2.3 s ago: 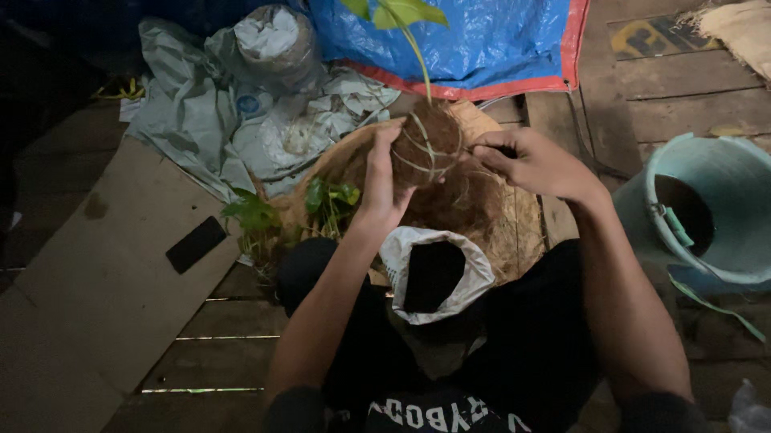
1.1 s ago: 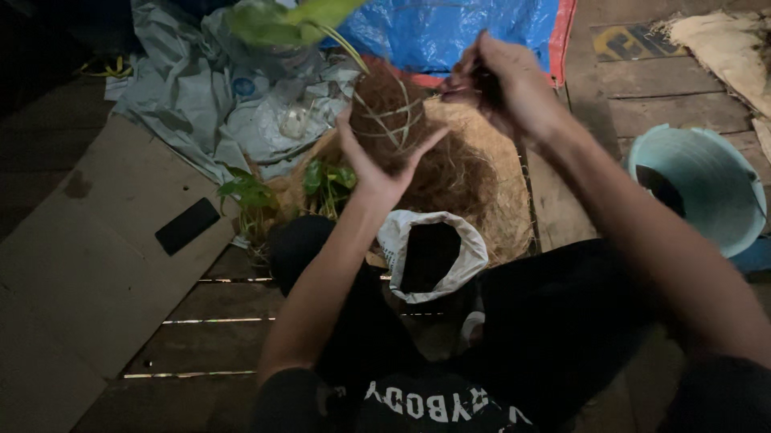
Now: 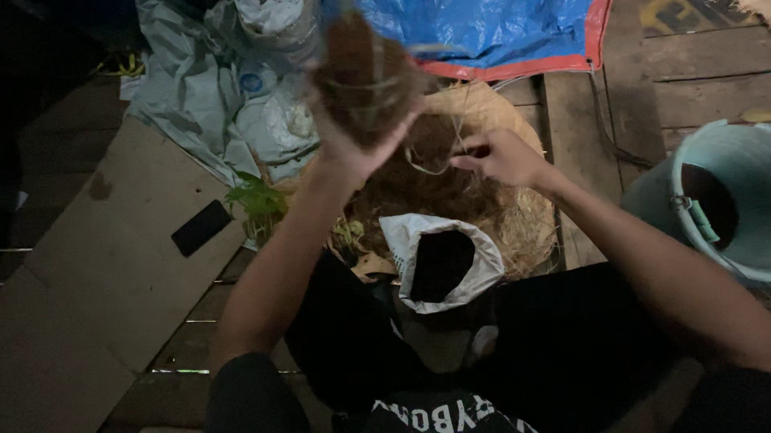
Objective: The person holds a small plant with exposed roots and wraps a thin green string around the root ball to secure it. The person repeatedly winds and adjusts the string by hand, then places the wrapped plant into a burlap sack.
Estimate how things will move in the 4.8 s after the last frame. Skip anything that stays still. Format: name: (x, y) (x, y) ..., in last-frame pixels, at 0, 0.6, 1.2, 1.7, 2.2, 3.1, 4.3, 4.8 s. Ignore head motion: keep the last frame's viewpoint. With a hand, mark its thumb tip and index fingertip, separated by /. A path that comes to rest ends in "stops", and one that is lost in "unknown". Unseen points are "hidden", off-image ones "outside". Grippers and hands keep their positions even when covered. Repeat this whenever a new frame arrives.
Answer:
leafy plant with brown fiber root ball: (364, 78) (317, 82) (278, 74) (196, 73) (345, 92) (414, 111) (422, 112) (434, 105)
thin pale green string: (416, 126) (383, 80) (294, 75) (208, 73) (373, 96) (430, 129) (427, 123) (438, 114)
left hand: (314, 73)/(392, 61) (271, 69)/(324, 56) (235, 75)/(281, 50) (142, 100)/(179, 49) (305, 77)/(366, 69) (381, 77)/(442, 81) (398, 78)/(436, 86) (406, 80)/(417, 84)
right hand: (457, 162)/(459, 149) (545, 73)/(549, 57) (673, 36)/(616, 67) (564, 104)/(564, 126) (559, 60)/(536, 86) (484, 94)/(457, 99) (479, 96)/(480, 96) (479, 98)/(479, 92)

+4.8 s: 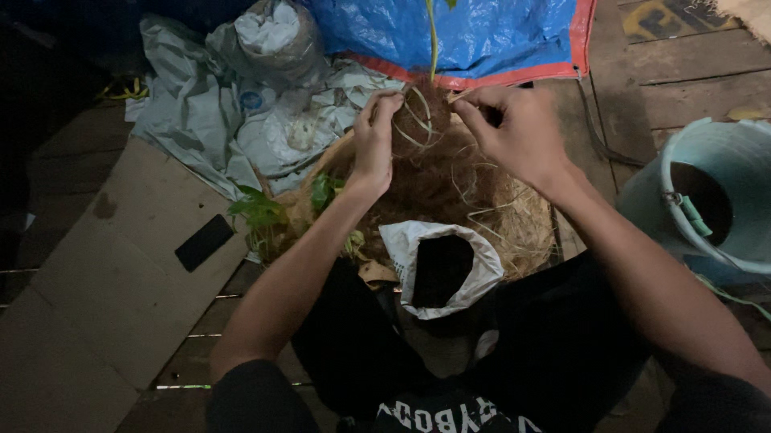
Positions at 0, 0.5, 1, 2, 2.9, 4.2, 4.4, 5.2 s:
leafy plant with brown fiber root ball: (420, 117) (441, 93) (465, 94) (417, 99) (433, 98) (471, 98) (466, 132) (445, 167)
thin pale green string: (422, 124) (444, 90) (465, 87) (430, 103) (444, 89) (475, 100) (464, 129) (450, 161)
left hand: (393, 94)/(404, 97) (434, 99)/(413, 75) (412, 108)/(393, 59) (415, 97)/(383, 80) (450, 114)/(430, 75) (435, 139)/(400, 72) (431, 132)/(420, 72) (455, 179)/(452, 138)
right hand: (460, 108)/(460, 102) (442, 126)/(457, 83) (460, 141)/(472, 63) (452, 135)/(458, 83) (475, 109)/(456, 105) (514, 80)/(496, 121) (500, 90)/(486, 141) (484, 142)/(491, 129)

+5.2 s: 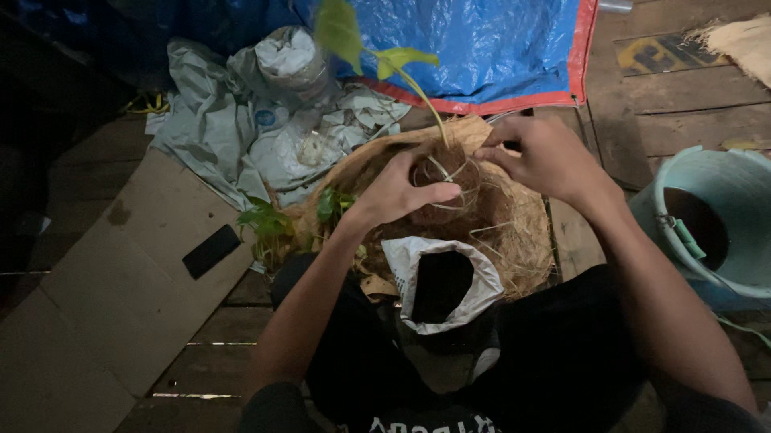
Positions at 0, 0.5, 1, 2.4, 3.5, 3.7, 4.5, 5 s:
leafy plant with brown fiber root ball: (446, 180) (421, 132) (392, 127) (399, 134) (430, 169) (432, 170) (427, 164) (465, 128)
thin pale green string: (451, 176) (427, 130) (408, 130) (409, 134) (435, 165) (438, 165) (427, 159) (464, 124)
left hand: (455, 191)/(452, 154) (433, 135)/(426, 130) (384, 115)/(358, 127) (382, 125)/(418, 129) (414, 151)/(431, 155) (417, 154)/(433, 153) (433, 150)/(407, 137) (442, 150)/(420, 111)
right hand: (482, 157)/(488, 147) (468, 145)/(466, 135) (437, 176)/(435, 177) (429, 180)/(426, 186) (471, 160)/(472, 148) (474, 160)/(475, 151) (443, 181)/(444, 145) (469, 134)/(471, 140)

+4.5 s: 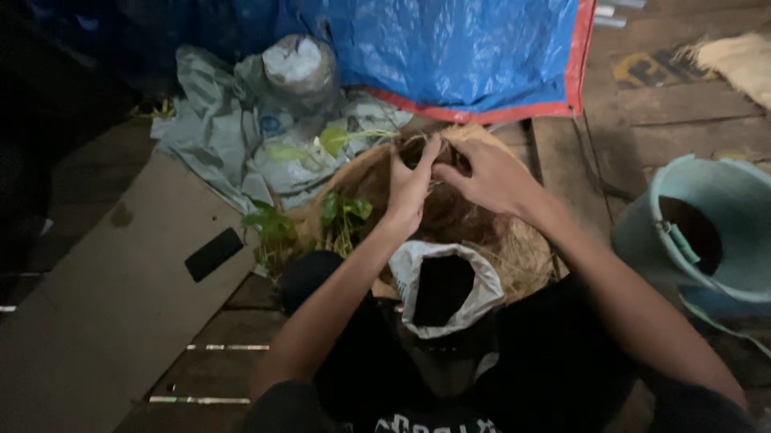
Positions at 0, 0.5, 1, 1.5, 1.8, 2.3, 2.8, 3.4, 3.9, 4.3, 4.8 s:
leafy plant with brown fiber root ball: (428, 156) (463, 123) (462, 123) (432, 142) (409, 144) (403, 139) (426, 126) (489, 131) (446, 134) (467, 142) (444, 139)
thin pale green string: (428, 152) (462, 119) (458, 123) (431, 149) (411, 149) (408, 141) (434, 125) (489, 131) (448, 132) (465, 147) (443, 146)
left hand: (434, 142)/(409, 133) (442, 140)/(422, 107) (433, 94)/(464, 104) (408, 126)/(432, 131) (390, 127)/(411, 136) (391, 124)/(400, 125) (413, 110)/(410, 109) (473, 129)/(466, 113) (456, 135)/(444, 130) (478, 166)/(449, 123) (435, 130)/(442, 135)
right hand: (442, 171)/(443, 138) (467, 129)/(469, 136) (482, 124)/(470, 126) (472, 140)/(465, 142) (443, 144)/(442, 134) (445, 154)/(444, 141) (449, 157)/(453, 136) (505, 146)/(495, 161) (493, 152)/(478, 176) (485, 140)/(474, 167) (462, 137)/(457, 160)

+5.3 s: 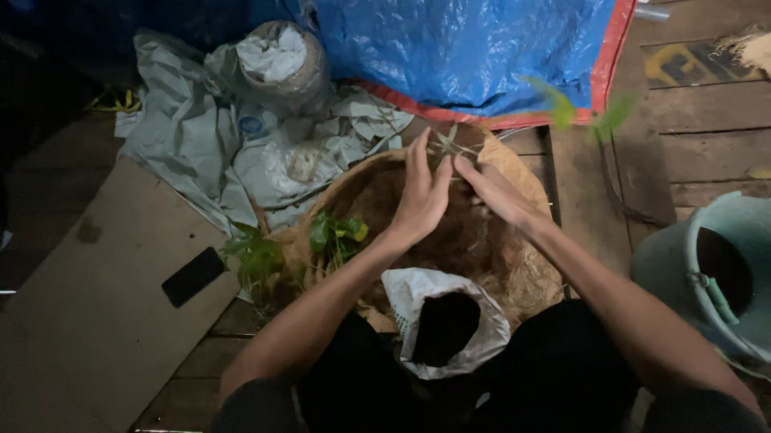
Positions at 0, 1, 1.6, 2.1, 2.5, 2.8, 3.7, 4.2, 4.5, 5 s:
leafy plant with brown fiber root ball: (454, 154) (463, 176) (437, 148) (459, 147) (465, 172) (456, 171) (422, 167) (425, 164) (437, 151) (472, 134)
thin pale green string: (452, 148) (458, 176) (441, 146) (459, 143) (461, 178) (452, 176) (426, 174) (431, 170) (445, 159) (473, 133)
left hand: (448, 158)/(426, 126) (432, 157)/(470, 168) (438, 146)/(423, 131) (475, 180)/(437, 126) (432, 156)/(457, 154) (431, 153)/(456, 157) (409, 157)/(412, 143) (425, 163)/(421, 145) (446, 154)/(426, 128) (459, 154)/(439, 124)
right hand: (460, 156)/(459, 180) (471, 179)/(467, 170) (468, 163)/(466, 173) (478, 151)/(468, 178) (475, 182)/(473, 155) (467, 183)/(470, 151) (496, 152)/(489, 151) (498, 153)/(499, 149) (481, 175)/(478, 161) (463, 174)/(487, 126)

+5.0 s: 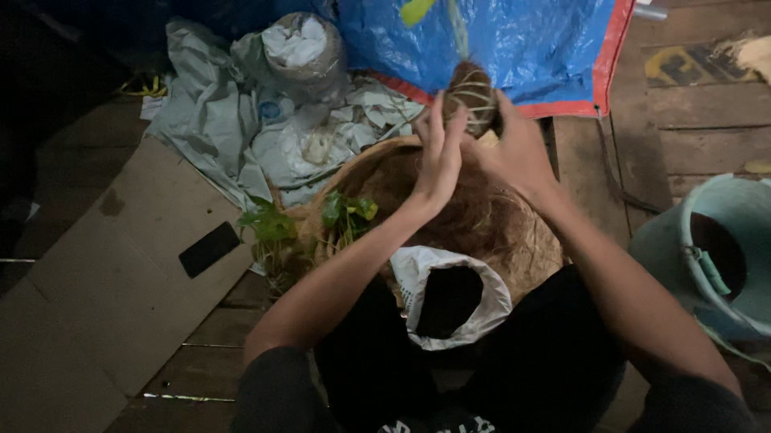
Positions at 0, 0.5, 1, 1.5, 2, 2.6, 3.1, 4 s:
leafy plant with brown fiber root ball: (470, 100) (469, 111) (440, 99) (481, 108) (450, 118) (468, 142) (453, 178) (447, 173)
thin pale green string: (471, 99) (473, 114) (449, 101) (481, 111) (450, 120) (467, 144) (452, 184) (447, 182)
left hand: (458, 116)/(441, 97) (462, 104)/(459, 98) (446, 101)/(397, 104) (462, 134)/(432, 86) (473, 147)/(445, 92) (472, 175)/(461, 101) (450, 166)/(449, 140) (454, 177)/(445, 152)
right hand: (461, 135)/(484, 93) (487, 137)/(485, 103) (478, 145)/(477, 123) (516, 115)/(507, 148) (493, 128)/(480, 153) (497, 131)/(482, 146) (463, 173)/(463, 170) (484, 151)/(489, 150)

